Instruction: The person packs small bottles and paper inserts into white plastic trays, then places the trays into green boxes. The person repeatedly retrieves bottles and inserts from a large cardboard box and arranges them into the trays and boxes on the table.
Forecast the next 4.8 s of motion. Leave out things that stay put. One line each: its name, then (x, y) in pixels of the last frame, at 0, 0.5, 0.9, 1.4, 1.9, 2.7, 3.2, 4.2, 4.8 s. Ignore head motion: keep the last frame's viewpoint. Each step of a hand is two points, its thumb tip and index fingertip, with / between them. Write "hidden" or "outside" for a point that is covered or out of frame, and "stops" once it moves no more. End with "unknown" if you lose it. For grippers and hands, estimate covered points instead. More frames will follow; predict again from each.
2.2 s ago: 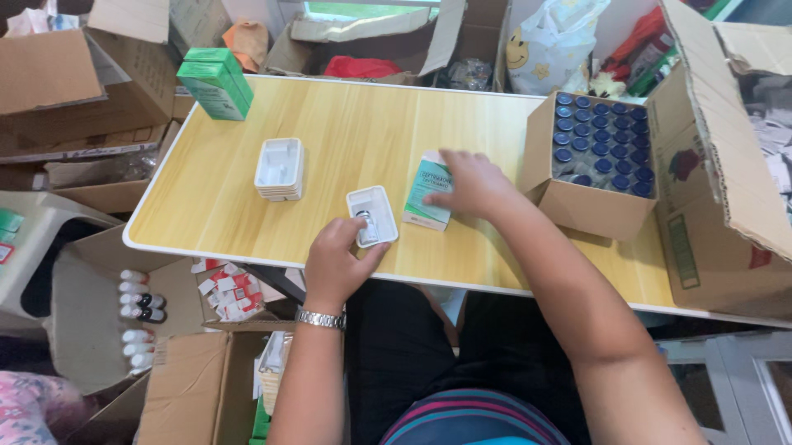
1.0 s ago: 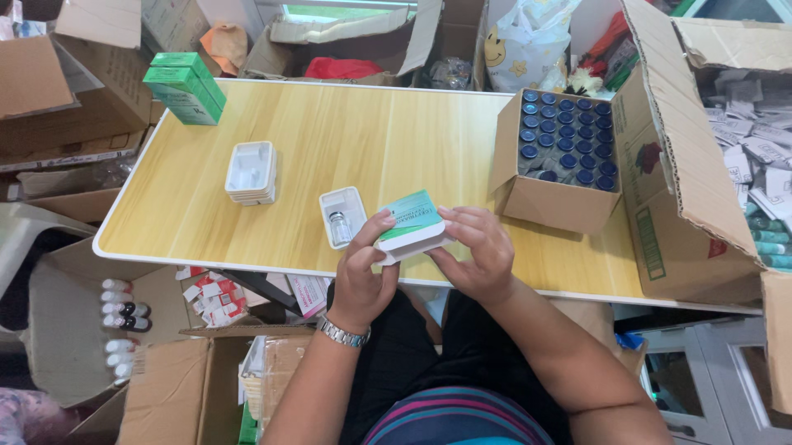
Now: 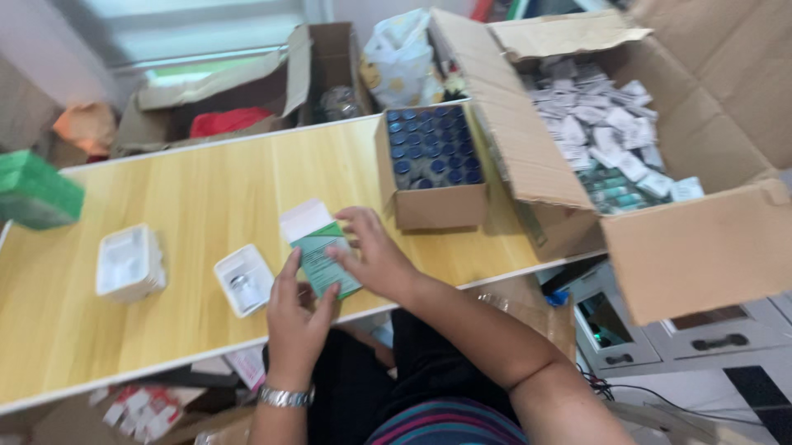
small teal-labelled ampoule: hidden hidden hidden hidden hidden (281, 275) (270, 270) (266, 281) (252, 275)
folded paper insert: hidden hidden hidden hidden hidden hidden hidden (596, 108) (539, 141)
left hand: (337, 289)/(296, 252) (334, 272)/(309, 250) (336, 288)/(305, 266) (266, 289)/(211, 272) (279, 305)/(227, 246) (290, 303)/(234, 250) (279, 302)/(221, 243) (279, 304)/(228, 251) (270, 294)/(197, 252)
right hand: (332, 256)/(341, 214) (623, 311)/(643, 298) (593, 205)/(581, 180) (605, 202)/(593, 195) unknown

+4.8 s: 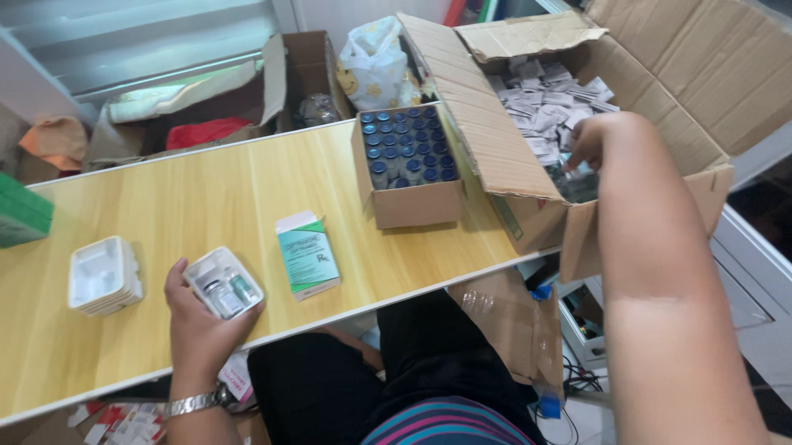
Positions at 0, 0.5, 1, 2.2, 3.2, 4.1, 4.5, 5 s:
green and white medicine box: (307, 256) (307, 256) (307, 256) (282, 257) (269, 255) (262, 261) (260, 265) (247, 263)
white plastic tray with vial: (223, 284) (240, 278) (229, 280) (300, 197) (260, 227) hidden hidden hidden
small teal-labelled ampoule: (239, 286) (255, 278) hidden hidden hidden hidden hidden hidden
folded paper insert: (516, 133) (446, 179) (240, 286) (299, 201) hidden hidden hidden hidden
left hand: (259, 303)/(180, 265) (272, 295)/(181, 258) (269, 303)/(185, 268) (305, 277)/(264, 251) (305, 264)/(245, 245) (304, 265)/(235, 245) (303, 267)/(240, 244) (294, 271)/(231, 260)
right hand: (571, 174)/(575, 158) (442, 196)/(441, 160) (243, 284)/(232, 256) (299, 205)/(306, 169) (279, 238)/(264, 222) (276, 245)/(270, 234) (272, 250)/(261, 244) (271, 268)/(265, 230)

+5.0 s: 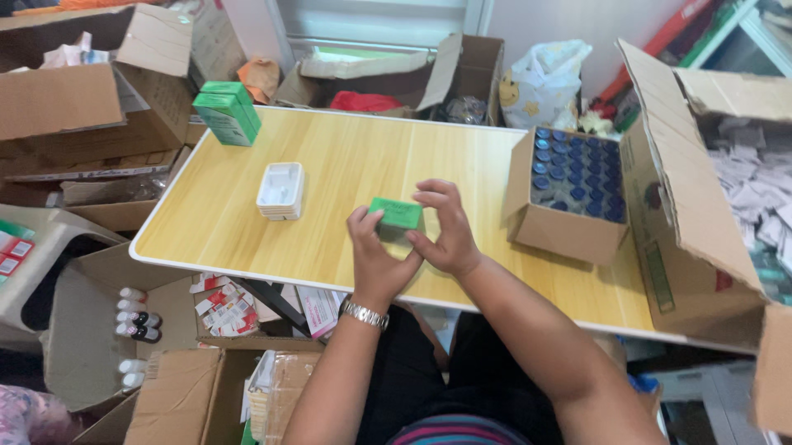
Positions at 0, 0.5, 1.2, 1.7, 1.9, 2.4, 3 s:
green and white medicine box: (396, 219) (196, 131) (219, 122) stops
stack of white plastic trays: (281, 190) (281, 190) (281, 190) (283, 186) (321, 206) (382, 223) (384, 235)
left hand: (418, 242)/(379, 212) (227, 148)/(164, 116) (245, 143)/(177, 106) (284, 202)/(281, 198) (328, 226)/(322, 223) (389, 254)/(355, 197) (392, 235)/(359, 205)
right hand: (407, 231)/(417, 197) (387, 248)/(387, 235) (385, 248)/(382, 239) (386, 246)/(385, 242) (390, 233)/(386, 218) (392, 238)/(391, 230) (397, 229)/(394, 231)

